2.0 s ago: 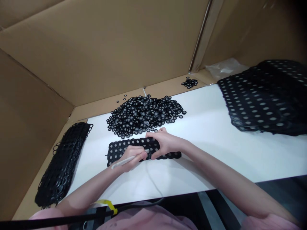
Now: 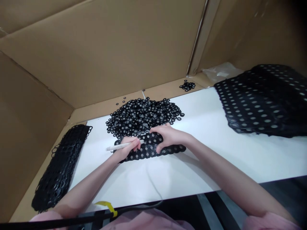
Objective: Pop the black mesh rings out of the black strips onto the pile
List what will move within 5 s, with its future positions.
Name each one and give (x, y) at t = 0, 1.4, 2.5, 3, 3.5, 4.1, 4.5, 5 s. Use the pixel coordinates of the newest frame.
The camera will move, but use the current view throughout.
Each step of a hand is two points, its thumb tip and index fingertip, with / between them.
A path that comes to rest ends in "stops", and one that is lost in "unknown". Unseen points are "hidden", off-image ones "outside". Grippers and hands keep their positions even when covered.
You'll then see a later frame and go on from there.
white pen-shaped poking tool: (125, 145) (128, 142) (131, 149) (127, 146) (130, 152) (131, 157) (131, 159) (132, 162)
left hand: (139, 139)/(138, 150) (143, 138)/(140, 148) (147, 143)/(142, 154) (137, 140)/(146, 142) (141, 146)/(148, 153) (146, 152)/(147, 160) (147, 155)/(147, 162) (149, 155)/(148, 163)
right hand: (155, 151)/(150, 136) (150, 141)/(149, 137) (153, 141)/(151, 139) (152, 151)/(148, 137) (152, 149)/(145, 136) (154, 151)/(150, 142) stops

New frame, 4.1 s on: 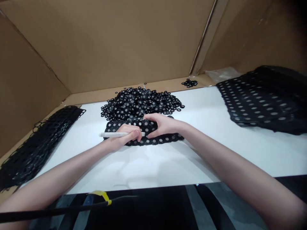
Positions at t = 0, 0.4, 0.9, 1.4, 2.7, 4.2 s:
black perforated ring strip: (145, 130) (145, 131) (146, 131) (146, 131) (147, 135) (149, 136)
white pen-shaped poking tool: (122, 135) (121, 138) (122, 141) (122, 141) (120, 142) (123, 146)
left hand: (139, 130)/(139, 143) (140, 133)/(140, 145) (142, 134)/(140, 146) (143, 134)/(139, 146) (142, 138)/(136, 152) (147, 141)/(137, 157)
right hand: (148, 136)/(145, 126) (148, 137)/(146, 127) (148, 137)/(145, 126) (149, 137)/(145, 127) (150, 149)/(138, 125) (152, 147)/(141, 131)

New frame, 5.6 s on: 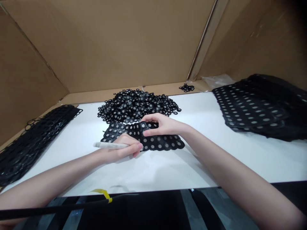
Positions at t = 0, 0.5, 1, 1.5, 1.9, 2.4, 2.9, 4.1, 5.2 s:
white pen-shaped poking tool: (118, 146) (115, 130) (118, 127) (121, 126) (122, 117) (117, 123) (114, 123) (117, 126) (113, 134)
left hand: (143, 144)/(133, 160) (133, 124)/(136, 138) (133, 121)/(136, 129) (138, 123)/(134, 133) (139, 120)/(132, 130) (136, 121)/(133, 134) (136, 121)/(139, 122) (140, 127)/(134, 136) (139, 132)/(136, 143)
right hand: (143, 136)/(140, 127) (140, 129)/(139, 125) (141, 127)/(142, 127) (142, 127)/(142, 128) (143, 127)/(143, 128) (142, 128)/(142, 127) (142, 133)/(142, 127) (143, 132)/(143, 127) (143, 140)/(140, 129)

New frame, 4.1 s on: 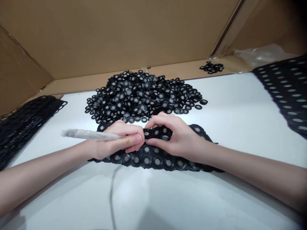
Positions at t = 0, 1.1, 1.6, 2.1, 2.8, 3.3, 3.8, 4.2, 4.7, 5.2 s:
black perforated ring strip: (153, 146) (152, 148) (152, 147) (153, 148) (153, 150) (153, 150) (152, 150) (153, 152) stops
white pen-shaped poking tool: (103, 136) (93, 155) (92, 165) (95, 159) (94, 166) (86, 159) (86, 172) (95, 165) (90, 164) (89, 170)
left hand: (143, 136)/(134, 152) (142, 150)/(136, 166) (144, 156)/(136, 170) (146, 158)/(133, 175) (141, 162)/(134, 177) (135, 159)/(130, 175) (145, 167)/(137, 187) (146, 172)/(134, 193) (143, 162)/(133, 181) (147, 164)/(134, 184)
right hand: (148, 139)/(147, 132) (148, 154)/(144, 135) (149, 154)/(144, 135) (150, 154)/(143, 136) (150, 168)/(139, 140) (149, 169)/(136, 135) (150, 170)/(136, 135) (151, 170)/(138, 140) (151, 170)/(138, 141) (151, 170)/(138, 143)

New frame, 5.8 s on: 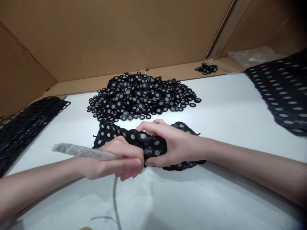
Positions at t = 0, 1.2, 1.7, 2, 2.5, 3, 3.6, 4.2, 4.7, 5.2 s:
white pen-shaped poking tool: (98, 155) (92, 124) (103, 126) (103, 129) (105, 130) (95, 128) (98, 134) (102, 136) (90, 138) (92, 148)
left hand: (144, 161)/(131, 181) (130, 122)/(125, 136) (133, 120)/(133, 132) (136, 122)/(131, 136) (139, 128)/(132, 140) (130, 125)/(127, 138) (138, 132)/(130, 147) (140, 139)/(129, 153) (132, 135)/(126, 151) (137, 145)/(129, 162)
right hand: (149, 162)/(136, 139) (140, 132)/(142, 130) (143, 130)/(142, 130) (143, 129)/(145, 131) (143, 129)/(144, 132) (141, 139)/(144, 131) (141, 140)/(143, 132) (142, 139)/(143, 133) (142, 149)/(142, 133) (143, 148)/(143, 134)

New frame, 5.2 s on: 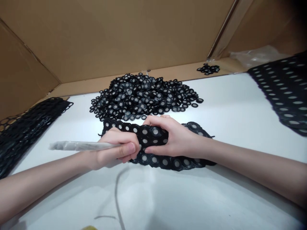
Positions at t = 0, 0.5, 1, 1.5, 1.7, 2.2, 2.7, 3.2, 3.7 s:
white pen-shaped poking tool: (95, 146) (101, 147) (94, 150) (93, 150) (95, 148) (101, 146) (103, 140) (102, 141) (103, 147)
left hand: (139, 144)/(131, 161) (143, 150)/(132, 166) (134, 147)/(128, 164) (139, 152)/(130, 171) (139, 152)/(128, 171) (141, 159)/(127, 176) (137, 149)/(125, 167) (137, 147)/(127, 164) (142, 161)/(126, 178)
right hand: (145, 148)/(145, 134) (147, 149)/(144, 135) (146, 161)/(142, 138) (146, 161)/(142, 142) (147, 163)/(142, 144) (147, 164)/(143, 146) stops

